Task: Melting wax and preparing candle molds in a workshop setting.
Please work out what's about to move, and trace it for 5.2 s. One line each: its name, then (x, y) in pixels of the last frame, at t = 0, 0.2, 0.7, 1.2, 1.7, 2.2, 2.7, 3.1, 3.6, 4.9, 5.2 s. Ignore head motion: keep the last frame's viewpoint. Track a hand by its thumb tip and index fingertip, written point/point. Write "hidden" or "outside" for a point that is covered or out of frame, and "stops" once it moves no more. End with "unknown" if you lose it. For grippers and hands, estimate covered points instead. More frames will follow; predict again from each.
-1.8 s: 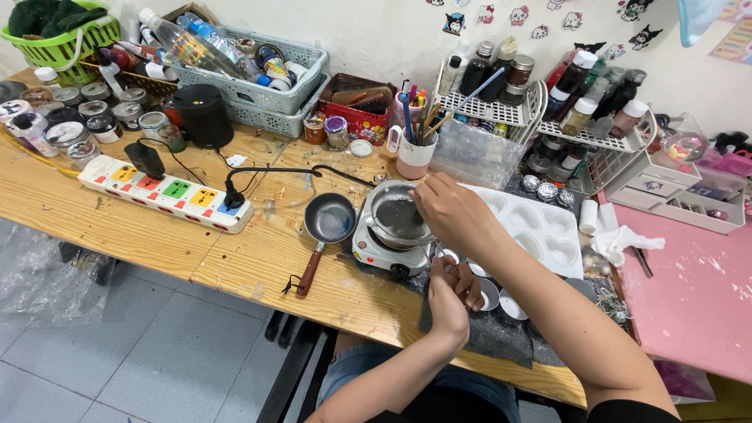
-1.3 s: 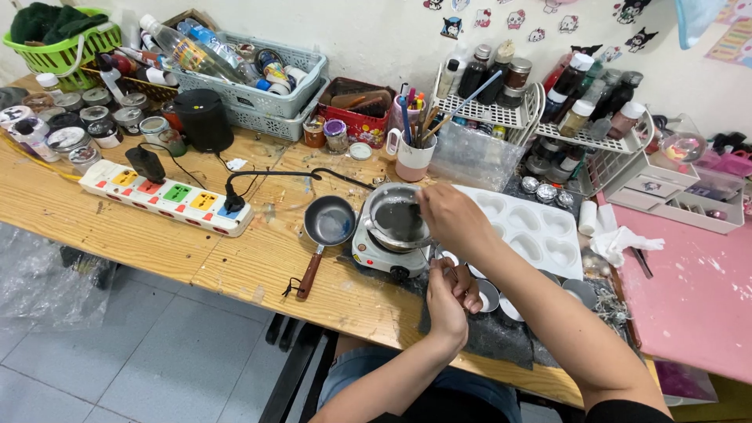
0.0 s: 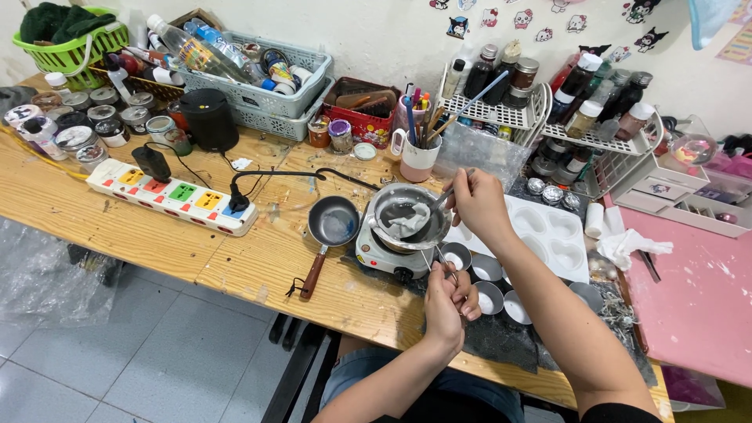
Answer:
metal spoon: (439, 202) (436, 198) (420, 215) (424, 219) (432, 209) (415, 210) (412, 206) (410, 208) (406, 206) (408, 207) (402, 215)
left hand: (433, 265)/(456, 278) (433, 265)/(454, 278) (419, 264)/(442, 278) (405, 267)/(419, 277) (392, 259)/(408, 265) (382, 272)/(377, 238) stops
right hand: (457, 171)/(447, 190) (463, 163)/(454, 184) (431, 219)/(426, 212) (434, 227)/(428, 218) (440, 218)/(441, 210) (434, 231)/(419, 218) (427, 223)/(417, 214) (422, 217)/(414, 210) (418, 212)/(408, 207) (427, 213)/(416, 206) (421, 225)/(404, 218)

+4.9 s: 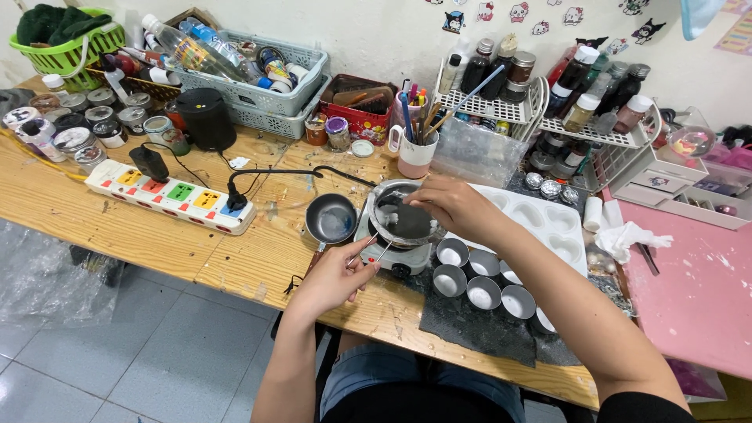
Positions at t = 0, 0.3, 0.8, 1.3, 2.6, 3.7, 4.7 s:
metal spoon: (402, 203) (396, 212) (422, 190) (427, 187) (433, 199) (428, 211) (423, 214)
left hand: (378, 268)/(375, 238) (379, 267)/(375, 239) (378, 266)/(375, 237) (378, 266)/(376, 236) (378, 265)/(372, 240) (412, 264)/(424, 277) (408, 262)/(418, 276)
right hand: (421, 208)/(410, 202) (416, 221)/(398, 214) (434, 189)/(423, 188) (442, 168)/(427, 180) (448, 177)/(437, 191) (441, 204)/(438, 205) (441, 197)/(436, 209)

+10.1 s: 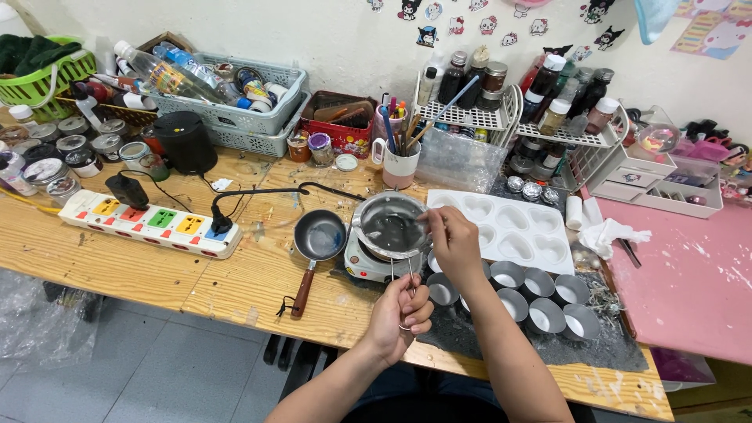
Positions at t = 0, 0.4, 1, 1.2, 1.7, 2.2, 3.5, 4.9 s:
metal spoon: (417, 219) (428, 219) (431, 219) (432, 221) (434, 214) (430, 219) (419, 245) (397, 232)
right hand: (431, 212)/(424, 218) (450, 202)/(435, 213) (447, 204)/(435, 217) (458, 200)/(441, 215) (464, 204)/(452, 213) (461, 198)/(444, 211) (430, 229)/(426, 235) (406, 224)/(406, 230)

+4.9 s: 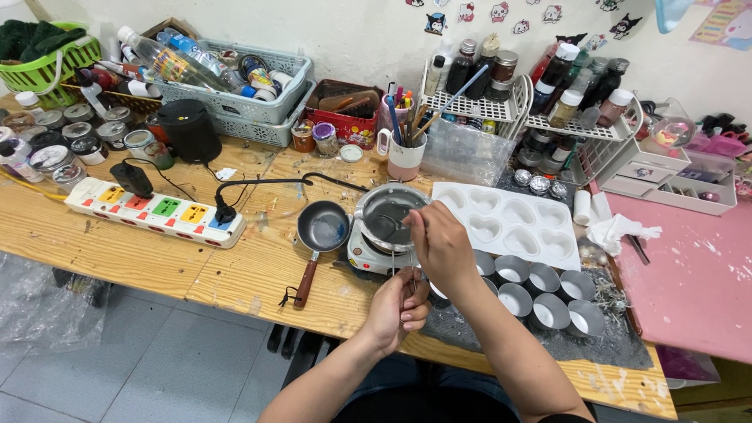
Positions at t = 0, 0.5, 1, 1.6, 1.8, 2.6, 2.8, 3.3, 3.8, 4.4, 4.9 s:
metal spoon: (402, 223) hidden hidden (422, 205) (425, 205) (423, 217) (413, 218) (417, 214) (418, 215) (423, 214) (427, 216)
left hand: (409, 269)/(419, 281) (407, 269)/(404, 299) (407, 269)/(406, 297) (409, 271)/(415, 281) stops
right hand: (411, 215)/(412, 222) (374, 207)/(387, 218) (372, 199)/(382, 210) (431, 178)/(427, 196) (438, 185)/(436, 197) (433, 221)/(433, 218) (426, 220)/(421, 219) (429, 214)/(426, 215) (432, 211)/(428, 215) (441, 212)/(436, 215) (442, 211)/(438, 215)

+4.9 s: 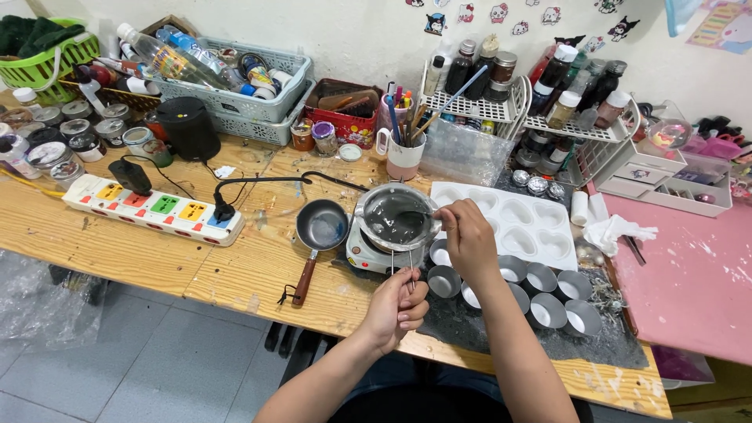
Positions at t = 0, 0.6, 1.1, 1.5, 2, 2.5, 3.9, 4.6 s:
right hand: (442, 211)/(438, 215) (436, 212)/(434, 217) (439, 210)/(434, 218) (431, 227)/(433, 222) (430, 214)/(436, 214) (438, 194)/(439, 203) (445, 202)/(440, 215) (440, 215)/(436, 222)

